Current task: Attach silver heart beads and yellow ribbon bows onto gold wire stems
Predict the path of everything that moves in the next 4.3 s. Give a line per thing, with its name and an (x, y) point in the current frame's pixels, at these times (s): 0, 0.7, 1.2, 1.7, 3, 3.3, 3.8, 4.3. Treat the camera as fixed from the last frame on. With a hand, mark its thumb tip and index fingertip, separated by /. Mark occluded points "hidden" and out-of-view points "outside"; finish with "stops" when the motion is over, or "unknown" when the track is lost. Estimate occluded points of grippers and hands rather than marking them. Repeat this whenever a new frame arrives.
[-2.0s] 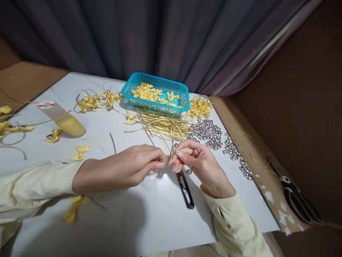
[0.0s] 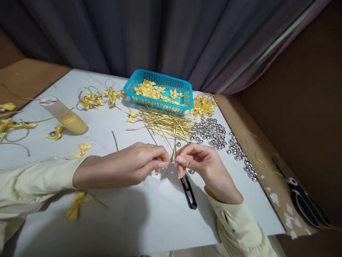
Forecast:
left hand: (164, 160)/(164, 169) (164, 161)/(163, 169) (164, 161)/(163, 170) (166, 160)/(163, 169) (164, 156)/(164, 163) (164, 156)/(164, 163) (164, 156)/(166, 162) (169, 160)/(166, 165)
right hand: (174, 157)/(180, 162) (175, 160)/(181, 163) (174, 159)/(180, 162) (178, 162)/(183, 164) (178, 162)/(169, 166) (176, 163)/(166, 164) (191, 144)/(193, 149) (271, 158)/(271, 156)

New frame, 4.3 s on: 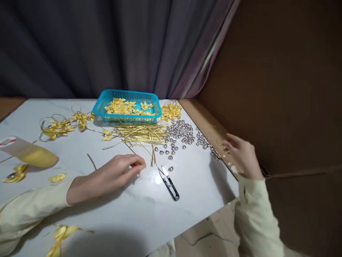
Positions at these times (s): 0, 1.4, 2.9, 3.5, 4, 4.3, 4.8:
left hand: (145, 162)/(145, 168) (131, 154)/(133, 157) (138, 161)/(134, 171) (133, 149)/(137, 147) (134, 155)/(140, 157) (136, 157)/(144, 158) (136, 157)/(144, 158)
right hand: (221, 140)/(221, 138) (140, 151)/(146, 158) (129, 155)/(123, 161) (144, 142)/(139, 144) (133, 160)/(132, 175) (134, 160)/(134, 172) (133, 159)/(132, 172)

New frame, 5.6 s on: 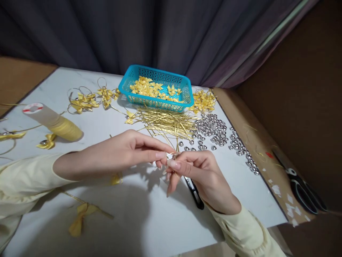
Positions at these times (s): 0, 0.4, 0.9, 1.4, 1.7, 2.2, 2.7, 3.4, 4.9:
left hand: (169, 158)/(180, 158) (167, 160)/(178, 162) (168, 159)/(176, 163) (168, 160)/(176, 163) (168, 159)/(176, 162) (167, 159)/(175, 162) (166, 160)/(176, 162) (169, 161)/(168, 158) (168, 164)/(163, 160)

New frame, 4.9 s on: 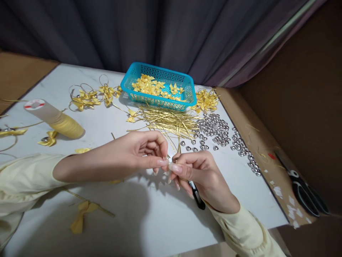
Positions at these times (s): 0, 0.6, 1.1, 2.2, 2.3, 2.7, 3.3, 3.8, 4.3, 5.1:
left hand: (171, 164)/(166, 160) (171, 163)/(167, 160) (170, 163)/(165, 160) (170, 165)/(166, 161) (170, 165)/(166, 161) (170, 165)/(166, 161) (170, 164)/(166, 162) (171, 166)/(166, 161) (170, 167)/(166, 162) (160, 148)/(163, 151)
right hand: (169, 165)/(170, 180) (169, 165)/(170, 181) (170, 165)/(171, 181) (169, 165)/(170, 182) (169, 165)/(170, 182) (168, 165)/(169, 182) (170, 164)/(171, 180) (169, 167)/(171, 182) (170, 166)/(174, 183) (184, 147)/(179, 157)

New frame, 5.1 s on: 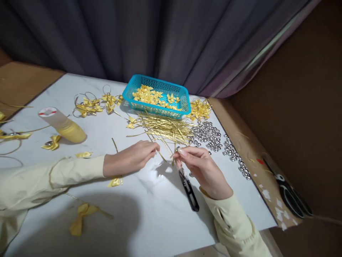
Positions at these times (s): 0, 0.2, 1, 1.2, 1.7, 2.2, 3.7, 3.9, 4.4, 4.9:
yellow ribbon bow: (81, 216) (81, 216) (81, 216) (83, 217) (78, 218) (40, 210) (31, 174) stops
gold wire stem: (92, 206) (92, 206) (92, 206) (92, 206) (92, 206) (92, 206) (73, 249) (79, 236) (89, 214) (73, 209)
left hand: (157, 152)/(160, 155) (161, 161)/(163, 162) (62, 226)/(75, 206) (79, 240)/(87, 216) (61, 223)/(69, 210) (47, 215)/(60, 212) (88, 224)/(79, 238) (83, 241)/(72, 254) (70, 196)/(69, 199) (160, 256)/(170, 219)
right hand: (178, 151)/(174, 159) (181, 149)/(175, 153) (122, 198)/(115, 201) (98, 214)/(91, 217) (108, 208)/(104, 218) (122, 196)/(110, 203) (111, 245)/(91, 242) (127, 194)/(107, 196) (217, 189)/(193, 199) (144, 229)/(133, 242)

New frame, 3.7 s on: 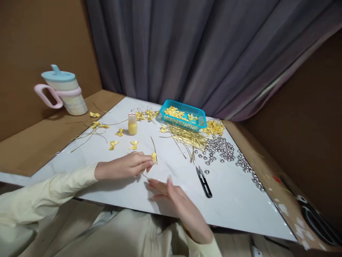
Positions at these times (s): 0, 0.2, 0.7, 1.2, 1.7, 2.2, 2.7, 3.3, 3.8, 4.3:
gold wire stem: (145, 176) (144, 175) (141, 173) (146, 153) stops
left hand: (155, 163)/(146, 175) (150, 174)/(140, 183) (135, 159)/(130, 163) (192, 183)/(195, 178) (200, 181)/(189, 190) (190, 177)/(178, 187) (190, 182)/(174, 190) (181, 175)/(181, 183) (183, 170)/(179, 178) (184, 179)/(183, 188)
right hand: (168, 172)/(150, 180) (173, 156)/(160, 158) (224, 158)/(210, 165) (181, 176)/(173, 184) (192, 165)/(179, 158) (203, 171)/(198, 176) (185, 180)/(188, 191) (193, 169)/(193, 193) (181, 172)/(183, 175) (187, 172)/(189, 191)

